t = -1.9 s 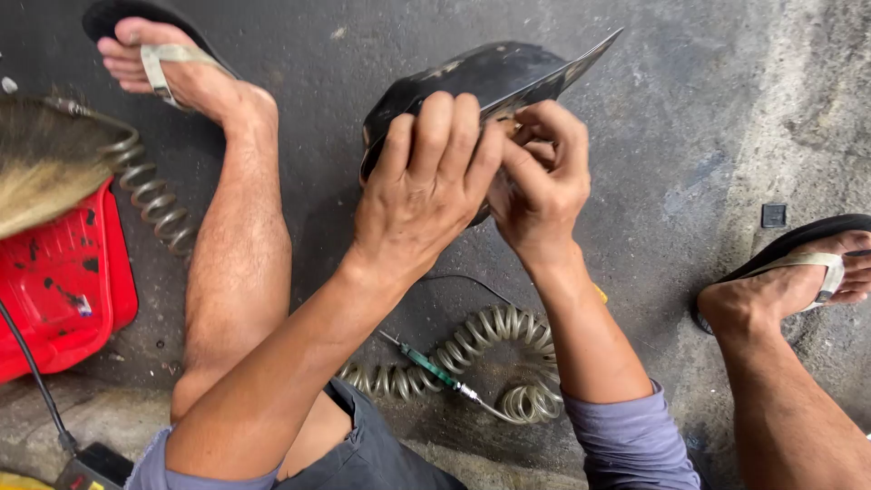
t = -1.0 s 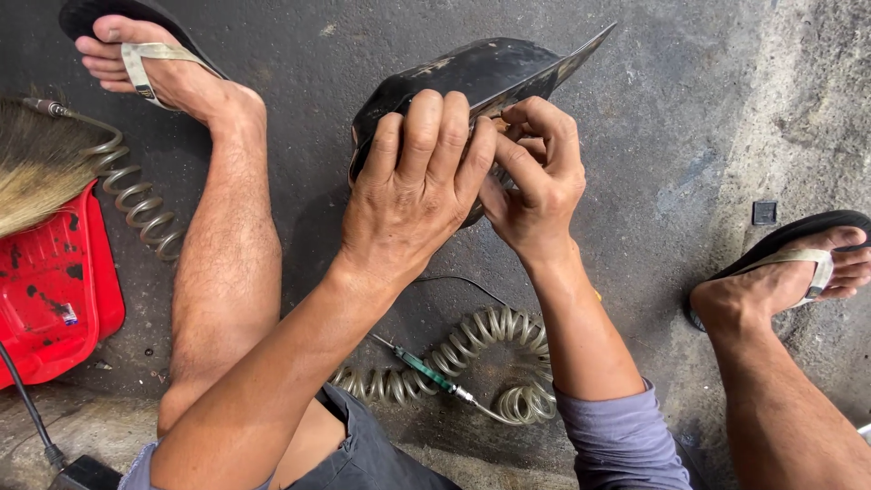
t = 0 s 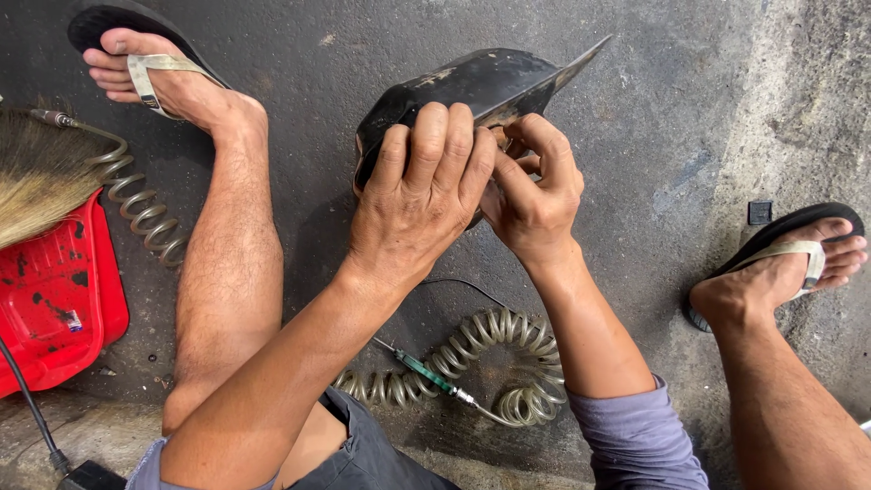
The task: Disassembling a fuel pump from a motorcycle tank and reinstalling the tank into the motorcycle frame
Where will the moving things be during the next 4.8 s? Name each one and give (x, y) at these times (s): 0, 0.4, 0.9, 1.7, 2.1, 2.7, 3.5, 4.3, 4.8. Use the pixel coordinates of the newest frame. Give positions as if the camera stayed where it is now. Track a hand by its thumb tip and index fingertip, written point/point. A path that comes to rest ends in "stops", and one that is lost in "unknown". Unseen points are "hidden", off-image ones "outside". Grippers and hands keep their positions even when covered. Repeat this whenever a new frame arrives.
black motorcycle fuel tank: (460, 120) (455, 133) (467, 137) (468, 136) (477, 133) (470, 132) stops
small metal bolt: hidden hidden hidden (544, 218) (481, 175) (484, 166) stops
left hand: (445, 143)/(471, 115) (418, 133)/(442, 115) (439, 132)/(442, 125) (438, 136)/(452, 126) (448, 138)/(461, 131) stops
right hand: (478, 146)/(486, 140) (536, 262)/(539, 268) (539, 259)/(533, 265) (547, 225)/(544, 215) (481, 185)/(489, 172) (491, 173)/(486, 164) stops

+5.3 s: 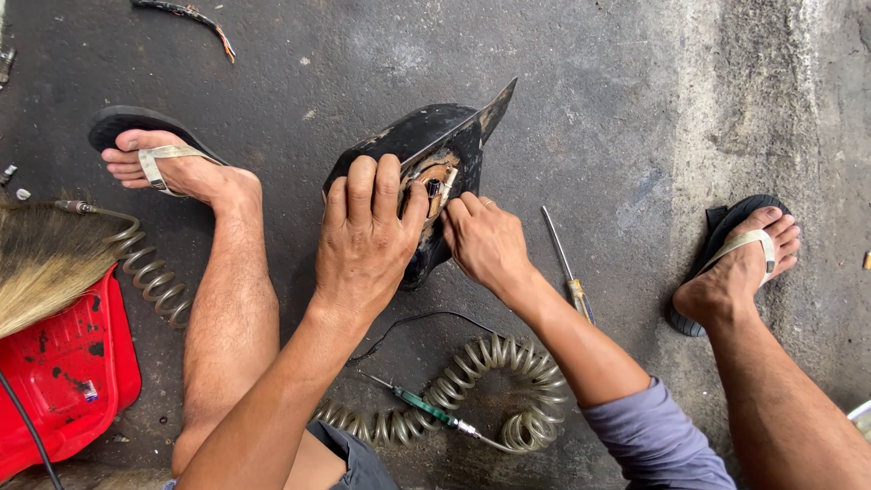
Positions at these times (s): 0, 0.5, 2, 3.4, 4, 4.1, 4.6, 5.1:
black motorcycle fuel tank: (419, 185) (430, 184) (434, 192) (435, 201) (431, 199) (431, 198) (433, 199) (438, 203)
yellow-handled screwdriver: (569, 269) (581, 277) (580, 300) stops
coiled translucent air hose: (468, 361) (468, 361) (474, 402) (458, 437) stops
left hand: (406, 189)/(407, 185) (407, 195)/(413, 179) (395, 232)/(417, 189) (418, 198)/(418, 200) (417, 194)/(417, 195) (415, 194)/(417, 197) (416, 197)/(418, 198) (422, 203)/(424, 204)
right hand: (444, 213)/(457, 217) (566, 331)/(574, 333) (491, 349)/(490, 359) (417, 258)/(420, 250) (416, 252)/(416, 244) (414, 254)/(415, 245) (421, 250)/(416, 253) (439, 256)/(439, 277)

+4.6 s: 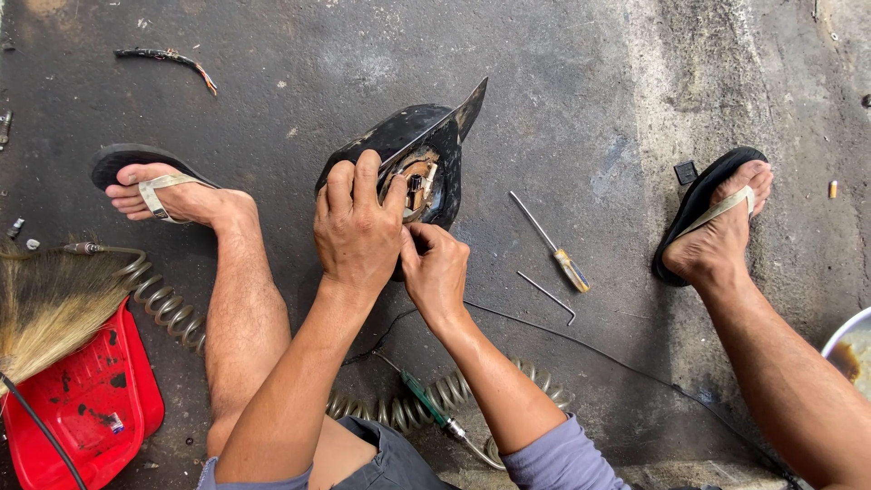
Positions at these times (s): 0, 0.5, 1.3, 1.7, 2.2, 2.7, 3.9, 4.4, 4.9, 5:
black motorcycle fuel tank: (406, 180) (411, 182) (404, 181) (405, 183) (403, 185) (403, 184) (384, 184) stops
L-shaped metal hex key: (547, 294) (547, 294) (456, 252) (434, 249) (431, 246) (437, 247) (447, 246) (447, 243) (448, 241) (449, 251)
left hand: (391, 179)/(393, 180) (396, 183)/(399, 185) (382, 184)/(388, 172) (385, 184)/(393, 173) (384, 186)/(392, 171) (394, 186)/(396, 173) (400, 216)/(397, 203) (410, 220)/(409, 203) (395, 221)/(393, 198) (395, 223)/(392, 208)
right hand: (404, 232)/(400, 236) (424, 239)/(428, 260) (462, 278)/(464, 265) (445, 267)/(440, 258) (446, 258)/(437, 242) (446, 263)/(440, 246) (446, 243)/(439, 235) unknown

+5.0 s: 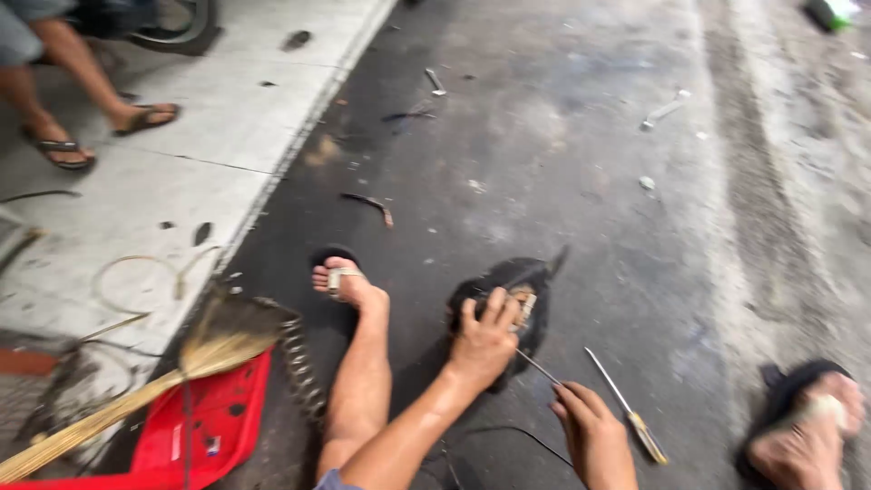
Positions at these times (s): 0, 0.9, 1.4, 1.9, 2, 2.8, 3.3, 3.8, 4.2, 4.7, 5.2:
L-shaped metal hex key: (542, 370) (535, 374) (530, 366) (554, 342) (553, 337) (537, 333) (527, 330) (520, 323) stops
left hand: (504, 337)/(505, 325) (499, 334)/(497, 339) (498, 327)/(506, 318) (510, 333)/(511, 282) (507, 325)/(505, 281) (491, 319)/(492, 305) (479, 315)/(477, 306) (479, 312)/(476, 303) (482, 309)/(477, 302) (484, 306)/(480, 298) (479, 297)/(480, 300)
right hand: (555, 409)/(558, 389) (558, 397)/(557, 371) (557, 393)/(555, 386) (587, 371)/(588, 367) (581, 361)/(584, 357) (565, 350)/(553, 339) (568, 333)/(542, 332) (548, 330)/(530, 347) (547, 350)/(539, 325) (532, 335)/(531, 353) (560, 325)/(535, 324)

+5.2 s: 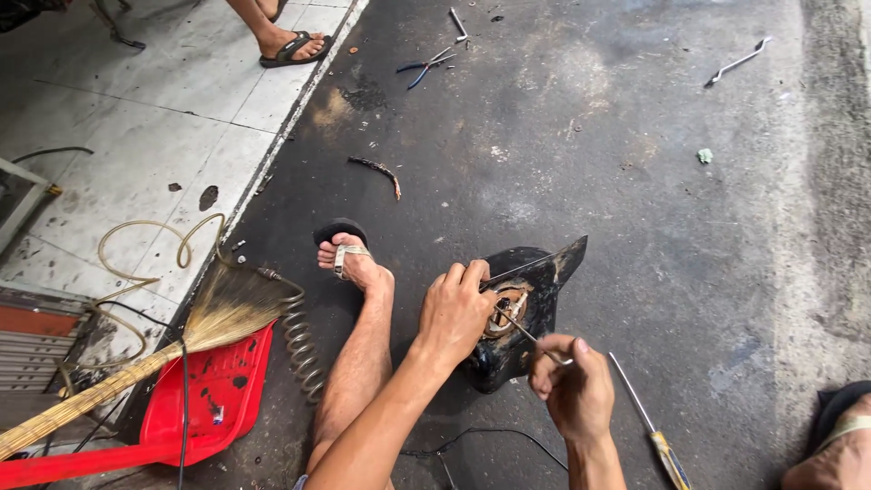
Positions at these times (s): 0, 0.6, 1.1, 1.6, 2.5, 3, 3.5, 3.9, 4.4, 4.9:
L-shaped metal hex key: (528, 335) (524, 329) (532, 335) (537, 333) (523, 319) (521, 328) (507, 343) (511, 337) (505, 327) (496, 332)
left hand: (480, 297)/(481, 301) (480, 297)/(482, 301) (483, 301)/(485, 299) (478, 296)/(480, 301) (476, 288)/(476, 296) (470, 289)/(469, 292) (466, 289)/(471, 294) (470, 289)/(475, 291) (467, 285)/(476, 287) (467, 297)/(476, 290)
right hand: (572, 345)/(541, 340) (542, 374)/(521, 340) (569, 355)/(540, 335) (543, 349)/(530, 355) (557, 334)/(542, 341) (558, 344)/(548, 312) (530, 379)/(513, 364) (539, 384)/(516, 369) (499, 387)/(509, 364) (486, 392)/(492, 381)

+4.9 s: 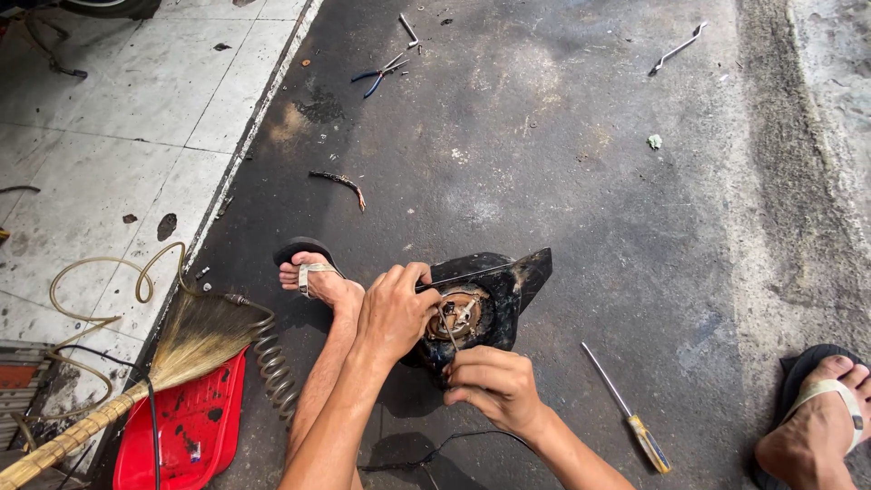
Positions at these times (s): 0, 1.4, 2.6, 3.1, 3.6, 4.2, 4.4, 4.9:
black motorcycle fuel tank: (465, 314) (430, 330) (425, 329) (419, 331) (434, 326) (434, 351) (434, 357) (436, 359)
L-shaped metal hex key: (453, 340) (445, 362) (424, 352) (423, 347) (441, 356) (461, 332) (457, 343) (476, 352)
left hand: (427, 307)/(435, 299) (417, 346)/(425, 321) (415, 332)/(419, 320) (412, 335)/(415, 321) (423, 327)/(436, 312) (410, 343)/(420, 324) (407, 348)/(421, 332) (413, 353)/(437, 336)
right hand: (448, 403)/(453, 390) (454, 426)/(458, 417) (432, 384)/(416, 365) (428, 383)/(424, 359) (425, 410)/(431, 391) (506, 351)/(500, 325) (495, 365)/(492, 344) (519, 335)/(498, 308)

